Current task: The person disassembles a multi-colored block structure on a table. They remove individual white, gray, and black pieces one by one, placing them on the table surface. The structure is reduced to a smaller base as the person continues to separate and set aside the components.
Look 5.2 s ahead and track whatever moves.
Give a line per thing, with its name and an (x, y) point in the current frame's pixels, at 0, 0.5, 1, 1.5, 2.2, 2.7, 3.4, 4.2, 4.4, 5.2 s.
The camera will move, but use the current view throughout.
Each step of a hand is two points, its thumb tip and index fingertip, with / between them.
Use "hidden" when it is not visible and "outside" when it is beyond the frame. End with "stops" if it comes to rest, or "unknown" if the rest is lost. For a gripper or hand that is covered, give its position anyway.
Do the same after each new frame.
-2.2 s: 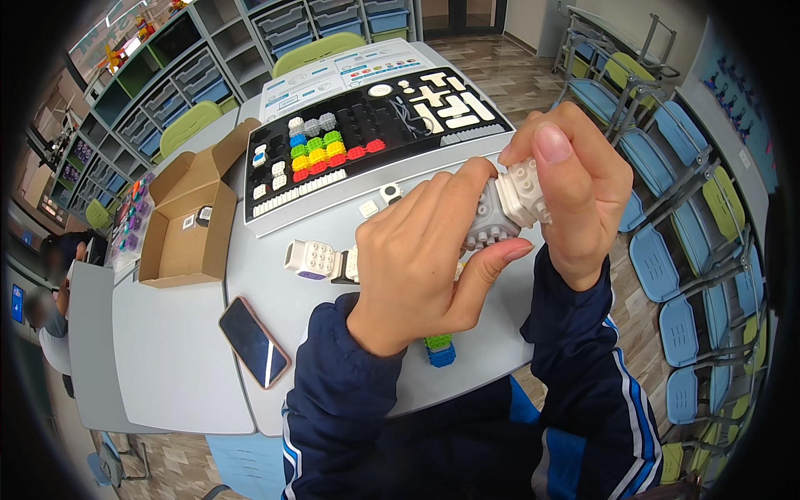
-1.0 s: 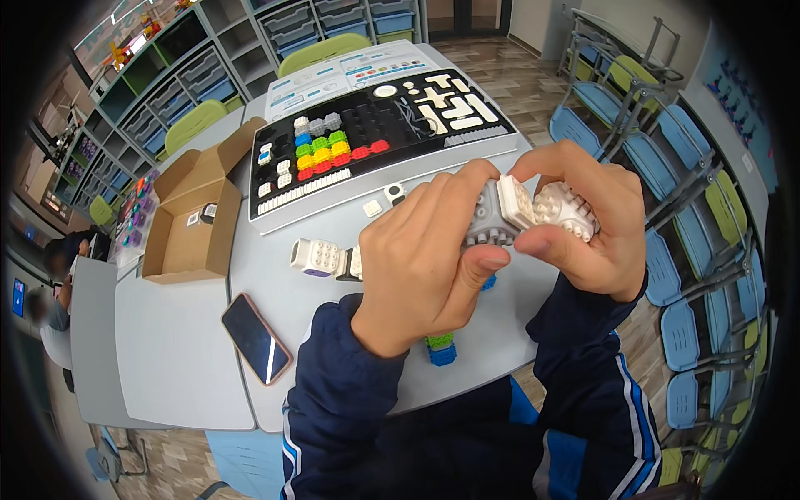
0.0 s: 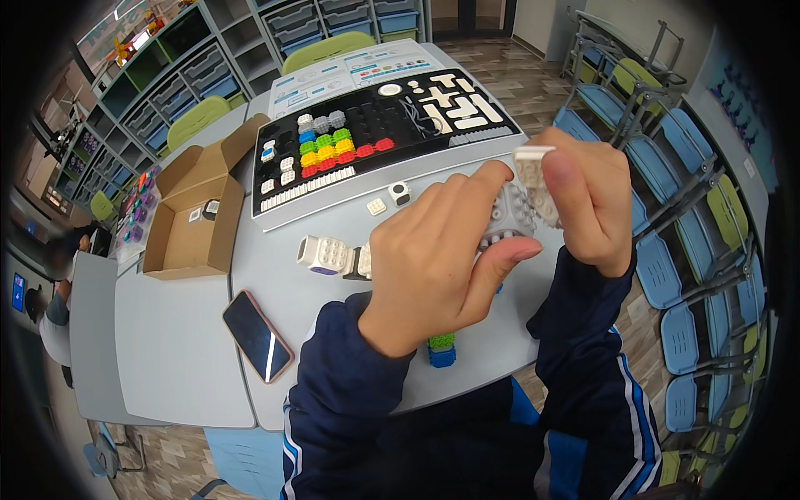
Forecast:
multi-colored block structure: (440, 337) (433, 281) (433, 281) (433, 281) (433, 281) (433, 281) (438, 291) (440, 275) stops
white studded cube: (542, 197) (488, 149) (406, 172) (406, 177) (430, 179) stops
white square connector plate: (531, 162) (470, 127) (354, 158) (358, 155) (351, 208) (358, 211) stops
gray studded cube: (509, 217) (508, 217) (508, 217) (508, 217) (508, 217) (508, 217) (504, 214) (505, 207) (504, 207) (489, 211)
left hand: (540, 247)/(503, 169) (272, 145)/(289, 114) (364, 171)/(365, 159) (385, 178)/(378, 157) (356, 227)/(359, 207) (354, 228)/(352, 202) (474, 275)/(444, 161) (465, 281)/(463, 207) stops
right hand: (543, 156)/(534, 174) (466, 108)/(472, 141) (384, 138)/(382, 167) (383, 151)/(390, 172) (440, 198)/(420, 169) (442, 191)/(427, 167) (470, 288)/(488, 176) (479, 212)/(479, 187) (480, 204)/(480, 184) (481, 198)/(477, 186)

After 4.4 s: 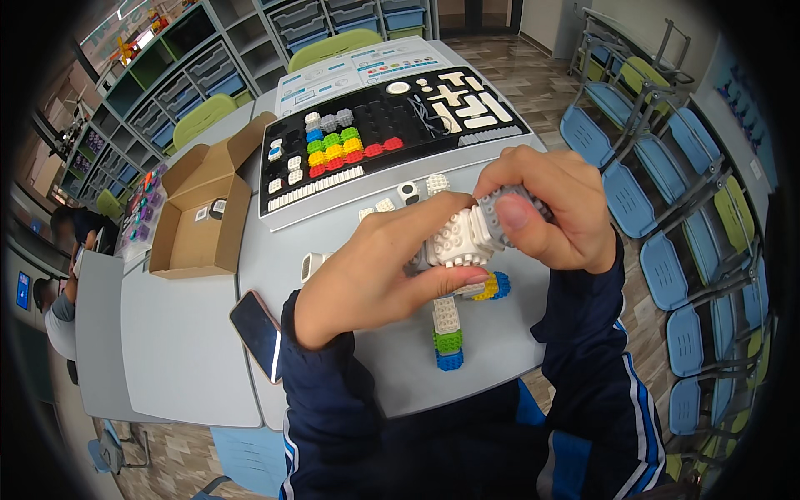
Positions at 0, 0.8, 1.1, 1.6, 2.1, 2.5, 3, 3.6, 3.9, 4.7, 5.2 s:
gray studded cube: (512, 212) (497, 216) (549, 200) (514, 160) (437, 141) (414, 167) (420, 160) (468, 150) (461, 176) (463, 179) (468, 184)
white square connector plate: (481, 227) (481, 227) (531, 218) (495, 175) (423, 145) (407, 160) (392, 176) (337, 214) (351, 219) stops
white studded cube: (455, 240) (454, 240) (470, 258) (464, 246) stops
left hand: (476, 285)/(473, 210) (473, 284)/(470, 208) (480, 304)/(481, 231) (475, 288)/(458, 193) (314, 151)/(328, 154) (396, 158)/(406, 180) (373, 159)/(402, 180) (355, 227)/(334, 217) (360, 231)/(341, 218) (353, 264)/(323, 201) (431, 299)/(429, 233)
right hand: (489, 210)/(489, 189) (490, 204)/(485, 191) (559, 177)/(519, 174) (515, 123)/(488, 135) (427, 115)/(428, 130) (406, 144)/(416, 153) (431, 133)/(423, 151) (461, 175)/(460, 151) (468, 193)/(452, 170) (476, 282)/(440, 209) (454, 290)/(441, 238)

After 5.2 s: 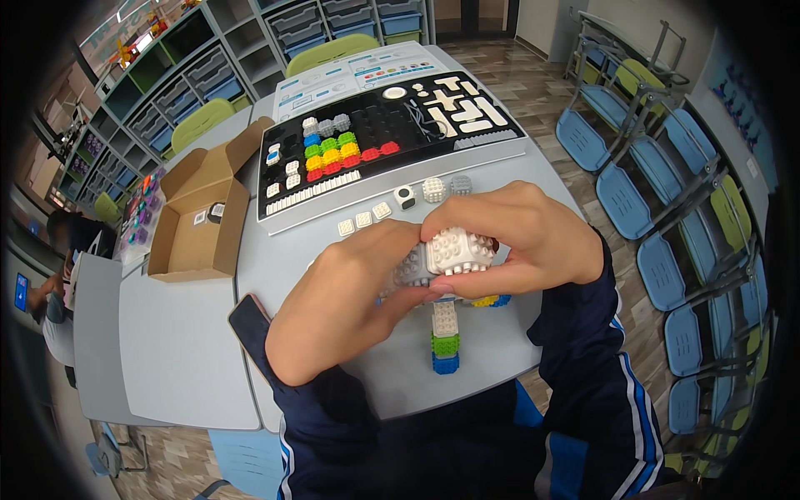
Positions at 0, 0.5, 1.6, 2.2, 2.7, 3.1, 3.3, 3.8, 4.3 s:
white studded cube: (460, 251) (460, 248) (463, 233) (501, 284) (503, 300) (520, 262) (569, 271) (485, 154) (481, 179)
white square connector plate: hidden hidden (435, 241) (454, 278) (458, 300) (441, 311) (460, 326) (279, 197) (318, 235)
left hand: (427, 300)/(426, 235) (423, 298)/(432, 232) (435, 309)/(411, 240) (473, 289)/(455, 250) (468, 299)/(454, 263) (447, 316)/(459, 284) (436, 366)/(442, 283) (291, 198)/(277, 210) (331, 246)/(311, 238)
right hand: (450, 290)/(437, 240) (457, 283)/(432, 240) (440, 305)/(426, 214) (457, 367)/(479, 240) (487, 335)/(474, 268) (573, 244)/(502, 220) (630, 248)/(542, 203) (470, 170)/(478, 149) (485, 200)/(480, 172)

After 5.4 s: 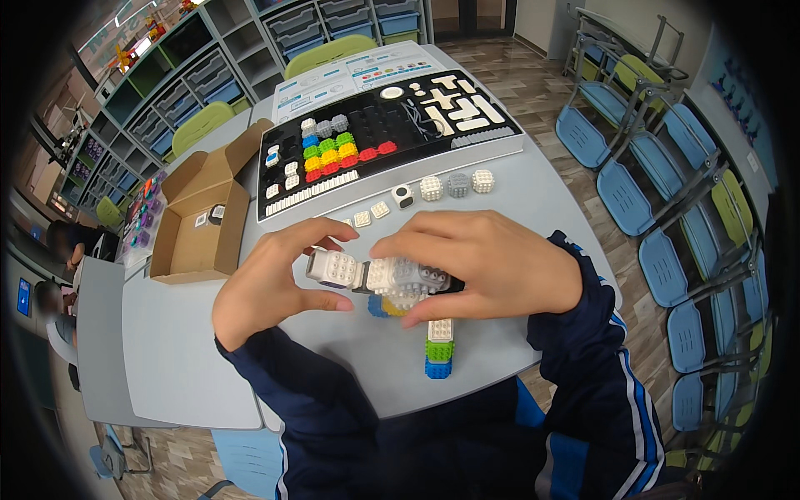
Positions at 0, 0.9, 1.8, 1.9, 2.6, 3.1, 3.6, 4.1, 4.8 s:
white and purple module block: (331, 267) (334, 274) (330, 266) (332, 268) (273, 280) (431, 341) (432, 341) (425, 324) (426, 330)
white square connector plate: (358, 275) (357, 279) (354, 271) (356, 272) (321, 279) (477, 330) (477, 324) (471, 304) (470, 284)
left hand: (353, 309)/(353, 242) (345, 300)/(356, 264) (363, 285)/(343, 251) (366, 288)/(341, 253) (285, 314)/(271, 236) (484, 375)/(417, 297) (469, 351)/(429, 296) (458, 334)/(426, 273) (450, 313)/(463, 286)
right hand: (415, 321)/(387, 252) (415, 309)/(389, 280) (411, 299)/(387, 271) (411, 297)/(388, 269) (405, 334)/(388, 254) (443, 416)/(460, 302) (464, 339)/(463, 308) (455, 315)/(462, 298) (455, 358)/(429, 244)

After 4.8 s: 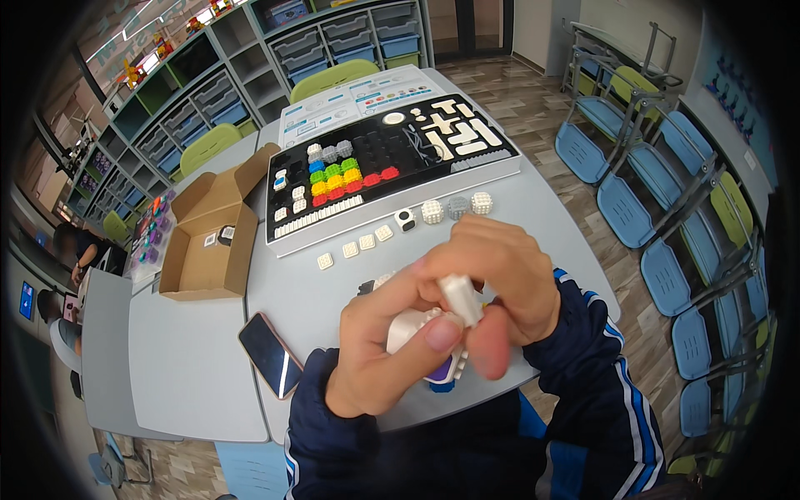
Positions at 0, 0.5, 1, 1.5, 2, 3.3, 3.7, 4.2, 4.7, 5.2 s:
multi-colored block structure: (440, 385) (440, 385) (440, 385) (440, 385) (440, 385) (417, 304) (415, 307) (417, 304) (421, 297) (423, 304)
white and purple module block: (422, 343) (410, 345) (472, 214) (499, 167) (504, 186) (499, 200) stops
white square connector plate: (460, 300) (388, 308) (257, 246) (291, 261) (304, 267) stops
left hand: (442, 325)/(454, 302) (412, 320)/(415, 285) (240, 244)/(287, 226) (309, 273)/(291, 286) (315, 275)/(296, 283) (383, 326)/(389, 279) (382, 322)/(384, 290) (377, 315)/(383, 283) (384, 314)/(388, 284) (374, 309)/(383, 274)
right hand: (446, 365)/(421, 265) (415, 405)/(361, 267) (449, 263)/(461, 171) (502, 182)/(496, 162) (511, 201)/(502, 182) (398, 323)/(374, 279) (398, 315)/(380, 284) (395, 314)/(392, 291) (406, 308)/(395, 287) (410, 318)/(399, 295)

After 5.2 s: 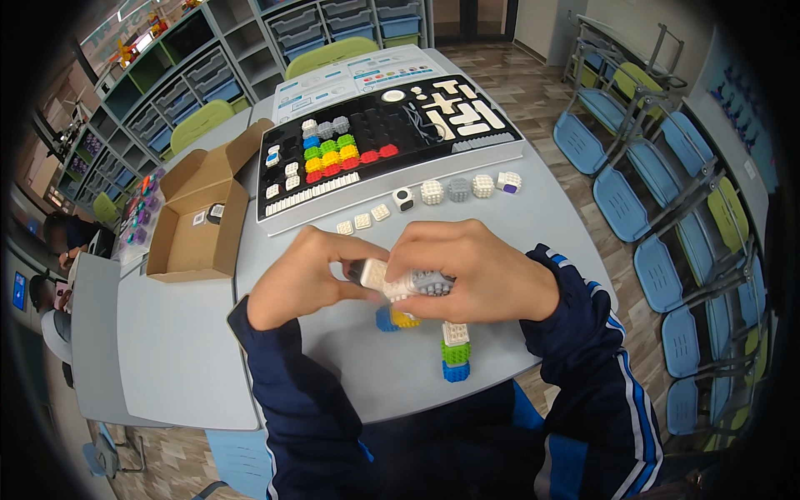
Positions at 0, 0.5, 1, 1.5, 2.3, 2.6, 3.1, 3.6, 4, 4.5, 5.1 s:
multi-colored block structure: (422, 287) (443, 294) (443, 294) (443, 294) (443, 294) (443, 294) (443, 294) (443, 294) (443, 294) (443, 294) (435, 305)
black studded block: (356, 271) (382, 263) (442, 335) (434, 312) (440, 336) (456, 381) (509, 110) (522, 157) (523, 168) (529, 173) (529, 173)
white square connector plate: (372, 274) (359, 270) (420, 360) (399, 311) (409, 332) (384, 350) (301, 270) (282, 249) (279, 250) (286, 250) (286, 250)
left hand: (373, 292)/(383, 256) (403, 312)/(339, 224) (462, 410)/(406, 305) (443, 348)/(390, 273) (418, 351)/(412, 295) (338, 339)/(403, 332) (245, 198)/(252, 219) (281, 250)/(277, 243) (271, 241)/(270, 237) (408, 318)/(412, 254) (397, 309)/(413, 275)
right hand: (412, 303)/(402, 278) (418, 327)/(402, 233) (433, 358)/(437, 300) (424, 364)/(420, 277) (409, 388)/(412, 306) (453, 439)/(428, 350) (498, 133)/(506, 100) (522, 169)/(522, 151) (525, 182)/(525, 160) (465, 263)/(444, 200) (434, 317)/(415, 286)

